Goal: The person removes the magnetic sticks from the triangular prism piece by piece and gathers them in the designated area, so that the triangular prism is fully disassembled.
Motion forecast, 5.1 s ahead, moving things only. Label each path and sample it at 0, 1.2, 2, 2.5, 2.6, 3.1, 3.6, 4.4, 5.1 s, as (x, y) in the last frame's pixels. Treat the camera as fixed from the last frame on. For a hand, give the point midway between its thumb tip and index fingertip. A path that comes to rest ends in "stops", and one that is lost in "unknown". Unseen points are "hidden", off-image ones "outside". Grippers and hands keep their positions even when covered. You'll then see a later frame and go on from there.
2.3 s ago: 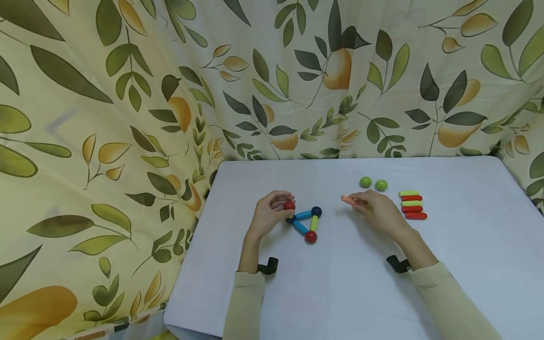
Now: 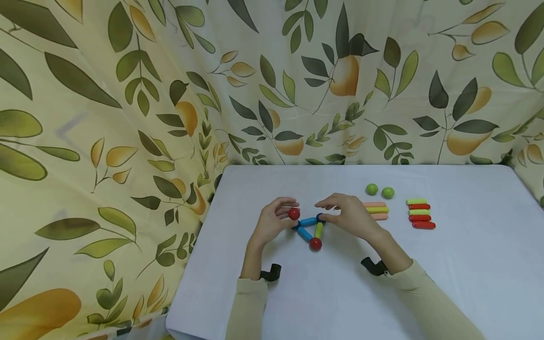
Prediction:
red magnetic ball: (294, 213) (292, 212) (285, 220) (302, 268) (302, 268) (303, 307) (302, 315) (306, 287) (318, 247)
right hand: (327, 211) (300, 211) (304, 206) (305, 220) (307, 230) (310, 305) (309, 318) (314, 289) (327, 248)

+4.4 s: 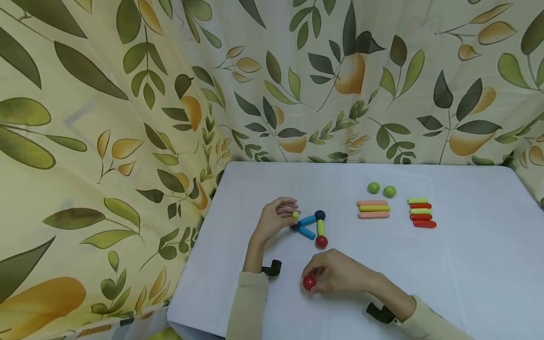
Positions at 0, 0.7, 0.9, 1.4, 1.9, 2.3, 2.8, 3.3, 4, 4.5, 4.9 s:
red magnetic ball: (309, 282) (322, 243) (329, 227) (352, 201) (359, 186) stops
right hand: (317, 285) (330, 244) (338, 228) (359, 202) (367, 185) (369, 184) (369, 186) (365, 183) (326, 204) (306, 221) (303, 221)

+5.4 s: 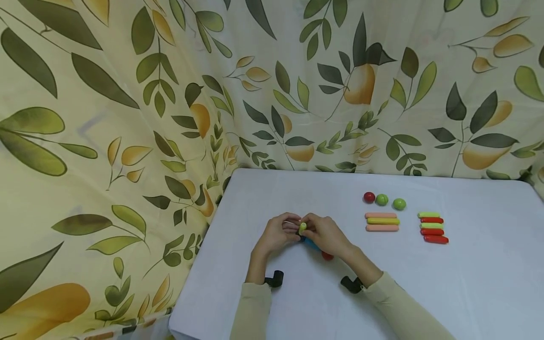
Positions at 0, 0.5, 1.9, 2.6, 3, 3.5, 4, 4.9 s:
short lime magnetic stick: (303, 228) (307, 214) (400, 232) (437, 245) stops
right hand: (310, 228) (316, 215) (407, 233) (445, 247) (452, 249) (451, 246) (407, 239) (345, 246)

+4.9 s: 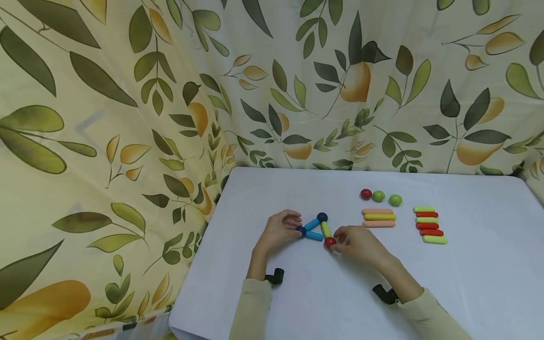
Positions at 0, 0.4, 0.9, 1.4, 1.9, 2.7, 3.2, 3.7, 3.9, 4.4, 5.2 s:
red magnetic ball: (330, 243) (330, 240) (330, 240) (333, 236) (333, 235) (336, 231) (338, 225) (347, 201) (348, 198) (352, 190) (352, 191)
short lime magnetic stick: (326, 230) (324, 228) (320, 231) (321, 236) (320, 236) stops
short blue magnetic stick: (312, 224) (311, 225) (307, 232) (310, 246) stops
short blue magnetic stick: (314, 236) (315, 237) (314, 241) (322, 247) stops
navy magnetic ball: (301, 230) (302, 235) (301, 245) (316, 259) (320, 261) stops
navy magnetic ball: (322, 217) (319, 217) (311, 222) hidden hidden hidden hidden hidden hidden hidden (303, 235)
left hand: (310, 224) (313, 225) (315, 219) (328, 223) (329, 230) (327, 230) (326, 229) (324, 230) (324, 230) (324, 231) (319, 229)
right hand: (342, 243) (336, 242) (336, 241) (339, 236) (340, 235) (344, 230) (346, 225) (354, 202) (356, 198) (361, 190) (357, 189)

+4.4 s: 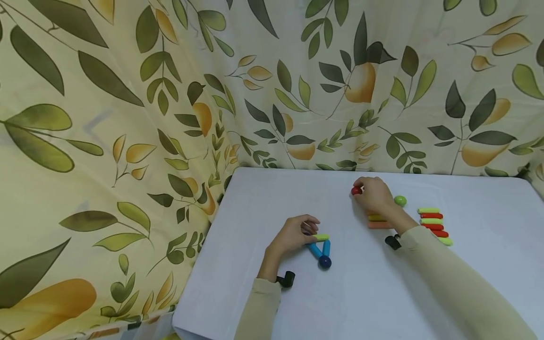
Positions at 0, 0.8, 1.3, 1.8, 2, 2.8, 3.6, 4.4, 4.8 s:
short lime magnetic stick: (321, 237) (320, 237) (319, 238) (321, 239) (322, 238) (325, 238) (338, 237) (363, 239) (381, 240)
right hand: (365, 191) (361, 189) (340, 214) (334, 238) (334, 240) (337, 238) (348, 239) (375, 240) (393, 242)

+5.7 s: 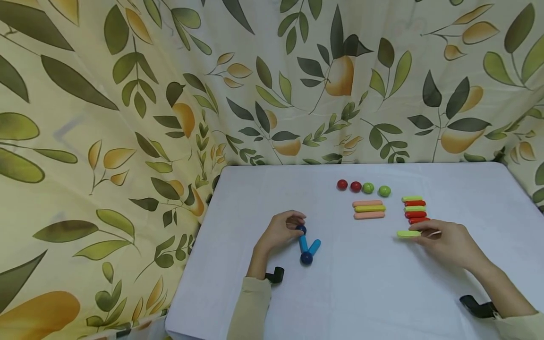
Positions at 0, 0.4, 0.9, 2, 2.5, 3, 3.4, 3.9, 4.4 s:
short lime magnetic stick: (409, 233) (421, 236) (429, 233) stops
short blue magnetic stick: (303, 244) (303, 243) (303, 243) (304, 241) (303, 239) (305, 238) (305, 231) (310, 221) (310, 221)
short blue magnetic stick: (314, 246) (314, 247) (314, 246) (314, 244) (313, 245) (314, 244) (312, 239) (314, 226) (313, 229)
navy magnetic ball: (306, 258) (306, 257) (306, 257) (305, 254) (302, 253) (301, 250) (298, 242) (303, 233) (302, 232)
navy magnetic ball: (302, 230) (301, 230) (301, 229) (302, 226) (303, 226) (309, 224) (310, 220) (317, 212) (317, 212)
right hand: (420, 236) (433, 236) (444, 235) (348, 246) (333, 245) (329, 240) (327, 237) (328, 224) (327, 224)

